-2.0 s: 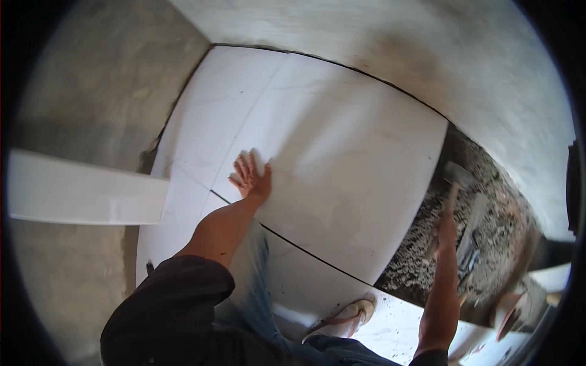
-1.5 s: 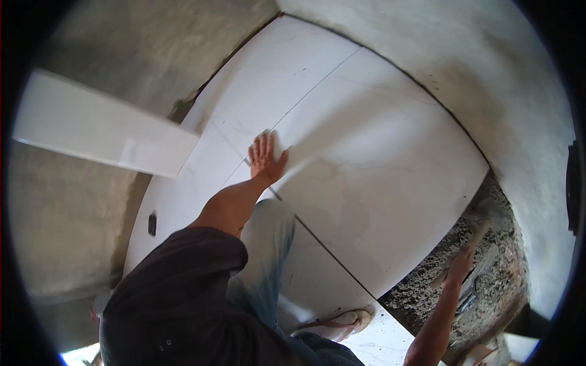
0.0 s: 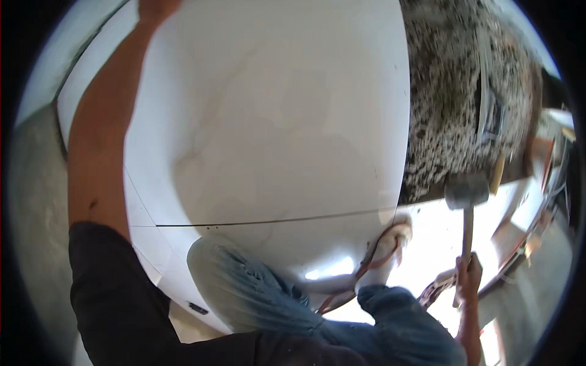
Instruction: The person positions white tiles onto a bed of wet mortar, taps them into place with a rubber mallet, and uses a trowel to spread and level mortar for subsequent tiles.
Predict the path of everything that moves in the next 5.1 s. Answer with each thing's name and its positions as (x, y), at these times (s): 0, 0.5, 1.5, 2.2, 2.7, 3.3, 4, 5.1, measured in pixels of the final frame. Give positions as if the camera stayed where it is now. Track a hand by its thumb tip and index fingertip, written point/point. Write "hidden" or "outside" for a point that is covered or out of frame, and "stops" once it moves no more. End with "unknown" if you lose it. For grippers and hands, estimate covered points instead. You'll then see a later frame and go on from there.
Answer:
rubber mallet with wooden handle: (468, 220) (465, 213) (416, 161) (299, 82) (197, 74) (318, 143) (329, 78) (370, 28)
large white marble-look tile: (275, 96) (266, 117) (245, 83) stops
left hand: outside outside (162, 194)/(143, 198) (239, 147)/(218, 118) (346, 205)/(350, 173) (345, 204)/(348, 175) (329, 182)/(304, 142) (156, 133)/(129, 150)
right hand: (459, 255)/(460, 265) (457, 247)/(456, 254) (413, 207)/(416, 202) (356, 120)/(370, 113) (325, 145)/(337, 130) (380, 170)/(389, 156) (380, 121)/(392, 121) (391, 71)/(397, 77)

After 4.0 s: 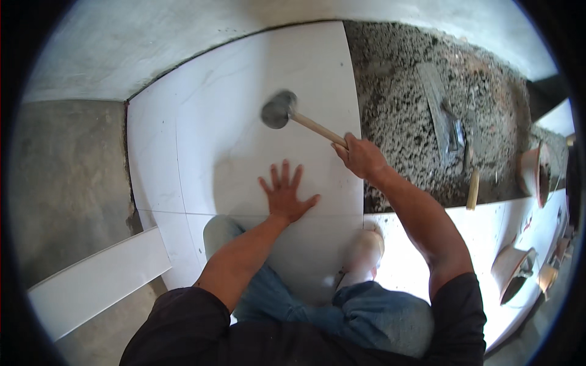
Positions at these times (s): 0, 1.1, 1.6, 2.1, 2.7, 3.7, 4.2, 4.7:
rubber mallet with wooden handle: (304, 122) (329, 90) (302, 109) (317, 74) (323, 86) (301, 104) (310, 82) (348, 76)
left hand: (315, 197)/(297, 166) (206, 150)/(184, 158) (205, 152)/(183, 160) (206, 171)/(184, 174) (206, 184)/(188, 194) unknown
right hand: (335, 145)/(350, 147) (339, 113)/(351, 118) (329, 128)/(342, 132) (337, 105)/(346, 110) (343, 109)/(353, 117) (323, 115)/(338, 124) (331, 108)/(344, 119) (348, 109)/(354, 125)

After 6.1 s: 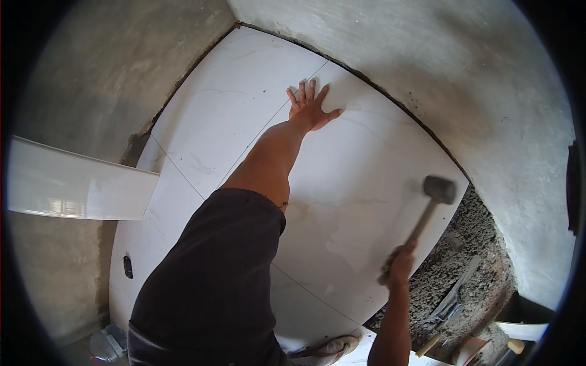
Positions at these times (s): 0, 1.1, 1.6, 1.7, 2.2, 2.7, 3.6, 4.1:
rubber mallet with wooden handle: (428, 212) (433, 225) (411, 249) (431, 248) (412, 242) (377, 232) (393, 239) (388, 245)
right hand: (427, 244)/(404, 252) (413, 249)/(392, 258) (427, 252)/(402, 262) (428, 246)/(402, 260) (409, 254)/(391, 274) (374, 277)/(381, 285) (393, 265)/(393, 269) (386, 276)/(388, 283)

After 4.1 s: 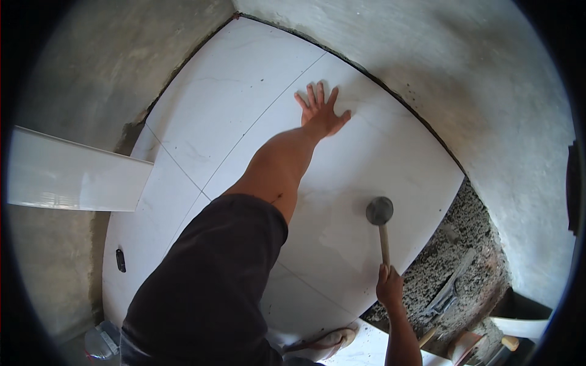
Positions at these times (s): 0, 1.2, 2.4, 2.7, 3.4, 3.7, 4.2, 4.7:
rubber mallet with wooden handle: (384, 235) (399, 233) (403, 240) (397, 217) (459, 234) (437, 348) stops
trowel with wooden handle: (435, 328) (435, 328) (435, 328) (435, 328) (435, 328) (435, 328) (435, 328) (458, 328)
left hand: (348, 113)/(335, 88) (304, 129)/(276, 111) (343, 98)/(326, 72) (333, 119)/(318, 94) (345, 224)/(347, 196) (419, 210)/(421, 182) (347, 253)/(355, 233) (306, 210)/(296, 186)
right hand: (382, 266)/(384, 274) (398, 261)/(398, 269) (398, 265)/(397, 271) (391, 250)/(391, 260) (435, 258)/(428, 263) (416, 356)/(410, 358) (428, 334)/(434, 340) (455, 336)/(448, 331)

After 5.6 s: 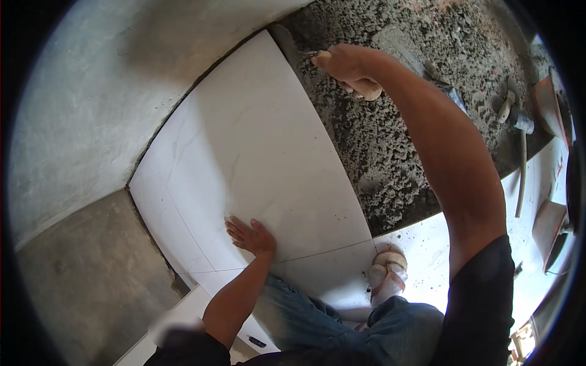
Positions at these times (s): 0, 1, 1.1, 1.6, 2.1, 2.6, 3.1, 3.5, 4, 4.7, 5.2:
rubber mallet with wooden handle: (523, 148) (523, 148) (523, 148) (523, 148) (523, 148) (523, 148) (523, 148) (523, 148) (523, 148) (509, 109) (259, 117)
trowel with wooden handle: (299, 51) (315, 93) (320, 79) (341, 147) (401, 139) (368, 217) (371, 213) (388, 212) (476, 163) (467, 170) hidden
right hand: (318, 65)/(335, 75) (338, 108)/(353, 106) (342, 93)/(357, 91) (365, 175)/(376, 169) (417, 173)/(425, 171) (391, 238)/(402, 230) (393, 236)/(401, 230) (411, 234)/(423, 222) (478, 193)/(480, 197) (503, 148)/(503, 150) (297, 136)/(309, 131)

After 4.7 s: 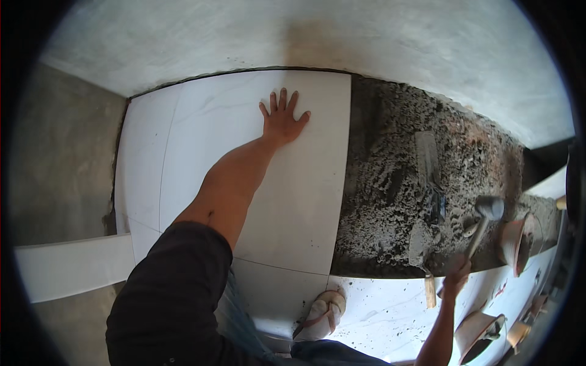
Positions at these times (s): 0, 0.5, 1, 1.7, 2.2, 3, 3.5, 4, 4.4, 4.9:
rubber mallet with wooden handle: (480, 231) (316, 131) (304, 124) (326, 111) (302, 118) (315, 117) (307, 110) (325, 138) (322, 134) (328, 112)
left hand: (309, 114)/(297, 92) (203, 152)/(184, 144) unknown
right hand: (460, 256)/(459, 259) (333, 164)/(339, 167) (327, 137)/(320, 161) (338, 135)/(329, 161) (327, 130)/(322, 155) (322, 160)/(314, 185) (316, 152)/(310, 179) (331, 155)/(321, 168) (329, 152)/(324, 171) (336, 158)/(332, 180)

